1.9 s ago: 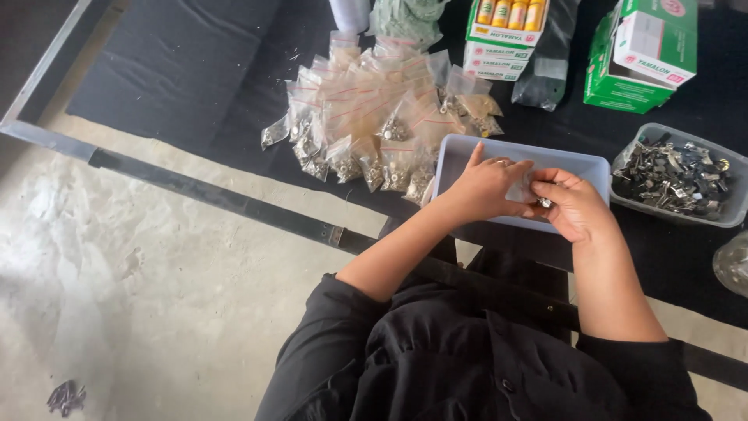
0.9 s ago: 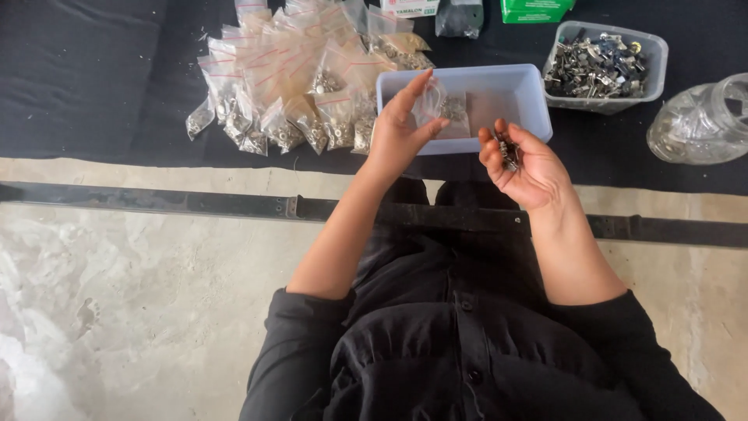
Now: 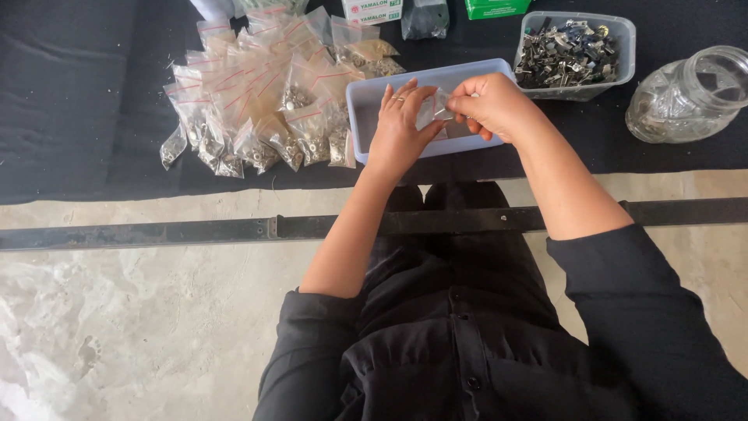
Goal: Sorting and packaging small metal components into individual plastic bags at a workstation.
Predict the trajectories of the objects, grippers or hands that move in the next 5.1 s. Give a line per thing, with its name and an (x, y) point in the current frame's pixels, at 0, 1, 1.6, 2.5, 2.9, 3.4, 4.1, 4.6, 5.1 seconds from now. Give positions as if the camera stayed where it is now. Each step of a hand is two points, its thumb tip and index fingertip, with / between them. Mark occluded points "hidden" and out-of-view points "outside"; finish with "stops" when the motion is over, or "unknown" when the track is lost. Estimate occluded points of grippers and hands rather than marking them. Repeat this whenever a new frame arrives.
small clear zip bag with red seal: (434, 109) (429, 117) (431, 113) (426, 122) (420, 135) (425, 101) (388, 135) (337, 205) (344, 195)
handful of small metal clips: hidden hidden hidden hidden hidden (488, 81) hidden hidden outside
small zip bag of metal parts: (421, 120) (421, 120) (421, 120) (421, 120) (421, 120) (421, 120) (408, 111) (376, 60) outside
left hand: (441, 124)/(434, 92) (443, 137)/(432, 97) (443, 136)/(427, 81) (434, 128)/(439, 96) (417, 148)/(443, 125) (428, 114)/(428, 89) (389, 146)/(387, 114) (326, 215)/(351, 187) (338, 210)/(356, 185)
right hand: (448, 101)/(452, 115) (449, 132)/(434, 121) (442, 113)/(436, 107) (452, 119)/(438, 127) (454, 135)/(426, 140) (480, 52)/(480, 58) (431, 139)/(408, 130) (395, 67)/(401, 63) outside

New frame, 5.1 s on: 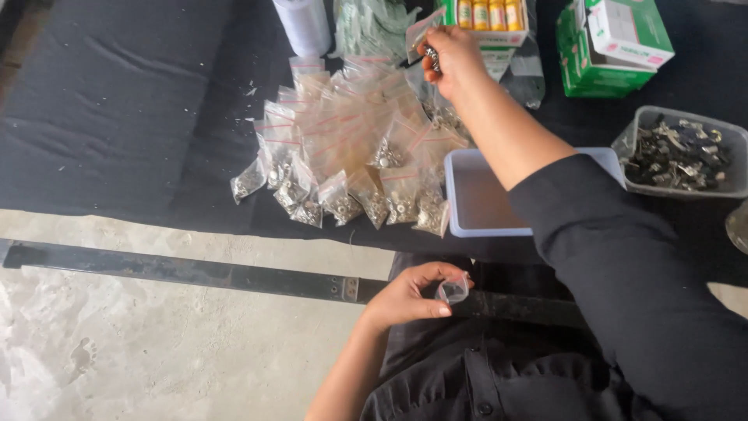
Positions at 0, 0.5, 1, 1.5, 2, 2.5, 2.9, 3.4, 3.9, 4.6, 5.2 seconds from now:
small clear zip bag with red seal: (452, 292) (454, 295) (461, 300) (528, 207) stops
handful of small metal clips: (432, 58) (421, 79) (534, 128) (568, 209) (584, 209) (567, 219) (574, 217) (573, 206) (579, 225) (576, 219) (567, 196)
small zip bag of metal parts: (422, 35) (421, 56) (442, 45) hidden hidden hidden hidden hidden hidden hidden hidden
left hand: (449, 311)/(463, 281) (450, 312)/(465, 284) (457, 312)/(470, 282) (541, 218)/(528, 200) (544, 231)/(528, 187) (542, 230)/(527, 194) stops
right hand: (428, 29)/(430, 35) (422, 60)/(420, 62) (531, 98)/(530, 109) (574, 198)/(564, 189) (578, 186)/(567, 186) (549, 197)/(543, 198) (556, 198)/(547, 198) (572, 197)/(554, 183) (557, 202)/(544, 200) (559, 201)/(548, 198) (566, 189)/(560, 175)

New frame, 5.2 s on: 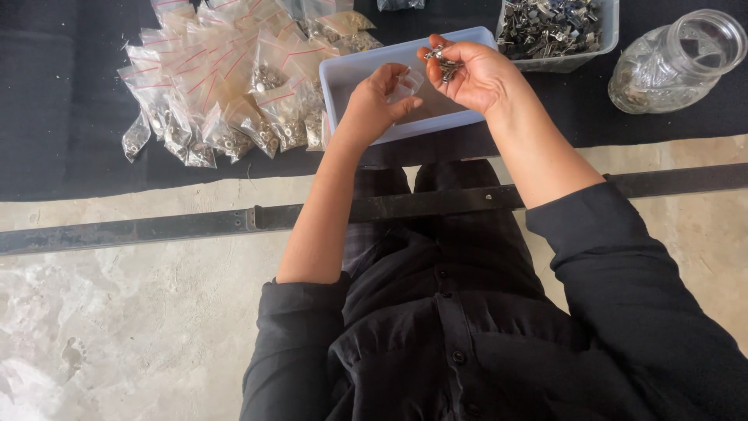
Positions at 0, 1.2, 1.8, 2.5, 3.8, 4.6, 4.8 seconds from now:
small clear zip bag with red seal: (406, 85) (418, 87) (425, 94) (394, 149) (411, 55) (414, 77) (412, 77)
handful of small metal clips: (444, 63) (453, 85) (463, 117) (475, 152) (458, 78) (448, 70) (449, 71)
left hand: (421, 101)/(406, 71) (431, 100)/(421, 71) (435, 117)/(441, 69) (406, 160)/(408, 135) (423, 75)/(412, 49) (428, 92)/(413, 69) (427, 92)/(415, 68)
right hand: (440, 55)/(433, 43) (434, 60)/(427, 60) (438, 94)/(429, 100) (458, 137)/(446, 113) (453, 60)/(437, 57) (418, 52)/(418, 61) (415, 52)/(417, 62)

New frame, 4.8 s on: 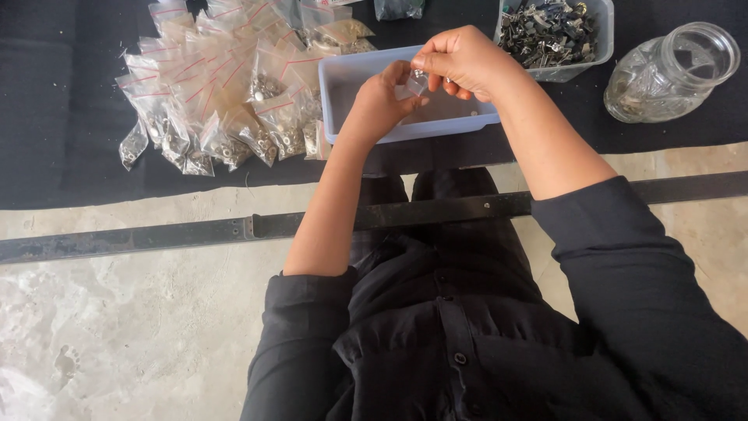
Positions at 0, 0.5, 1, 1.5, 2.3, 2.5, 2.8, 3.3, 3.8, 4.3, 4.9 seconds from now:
handful of small metal clips: (448, 80) (449, 87) (451, 95) (450, 91) (461, 61) (458, 66) (456, 70) (455, 77) (454, 84) (452, 80) (461, 62)
right hand: (415, 61)/(416, 71) (420, 78)/(419, 84) (417, 75)/(419, 89) (421, 75)/(417, 80) (462, 46)/(455, 39) (457, 46)/(454, 43) (449, 55)/(440, 44) (430, 53)/(429, 55) (428, 62)/(420, 66) (431, 59)/(421, 55) (465, 63)/(458, 41)

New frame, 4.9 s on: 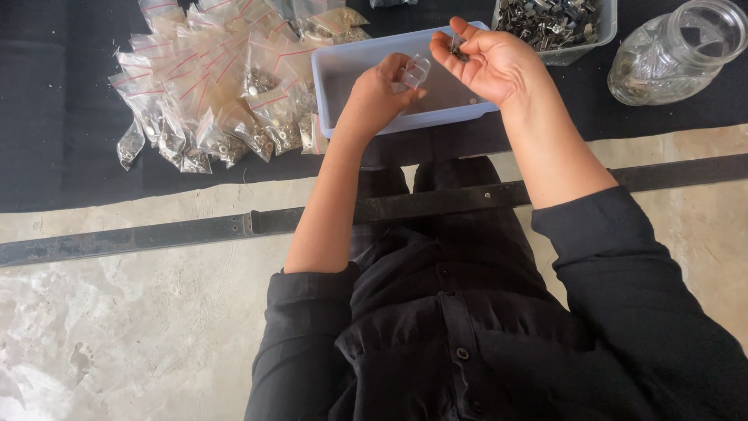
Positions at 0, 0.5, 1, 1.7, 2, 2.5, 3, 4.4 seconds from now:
handful of small metal clips: (457, 48) (453, 62) (449, 70) (451, 67) (454, 53) (455, 62) hidden hidden
left hand: (422, 94)/(412, 73) (423, 95)/(412, 74) (423, 94)/(413, 72) (421, 93)/(411, 71) (420, 93)/(411, 74) (421, 93)/(410, 73) (422, 90)/(410, 73) (424, 83)/(422, 56)
right hand: (462, 49)/(454, 25) (443, 40)/(441, 38) (425, 44)/(413, 47) (431, 42)/(420, 42) (461, 58)/(450, 19) (447, 41)/(444, 35) (421, 50)/(415, 50) (428, 71)/(427, 79)

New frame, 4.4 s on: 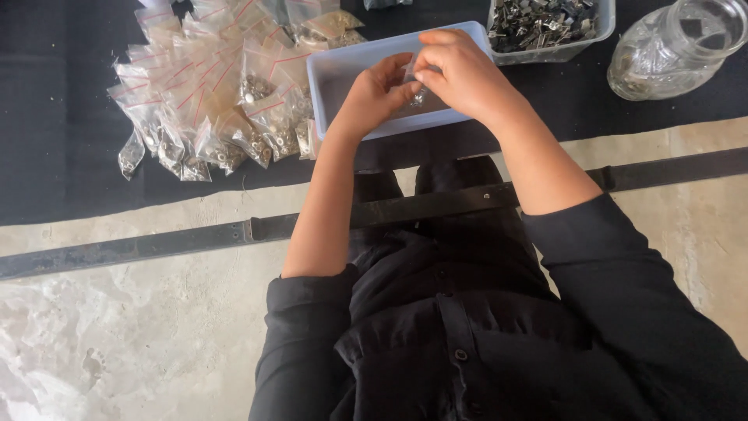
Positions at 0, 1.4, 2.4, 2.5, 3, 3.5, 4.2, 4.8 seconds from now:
left hand: (418, 85)/(416, 58) (423, 90)/(428, 87) (426, 111)/(437, 92) (424, 114)/(431, 97) (421, 85)/(423, 73) (417, 93)/(421, 84) stops
right hand: (422, 73)/(422, 81) (421, 80)/(417, 85) (431, 104)/(423, 106) (429, 103)/(421, 102) (549, 8)/outside (554, 24)/(555, 25) outside outside

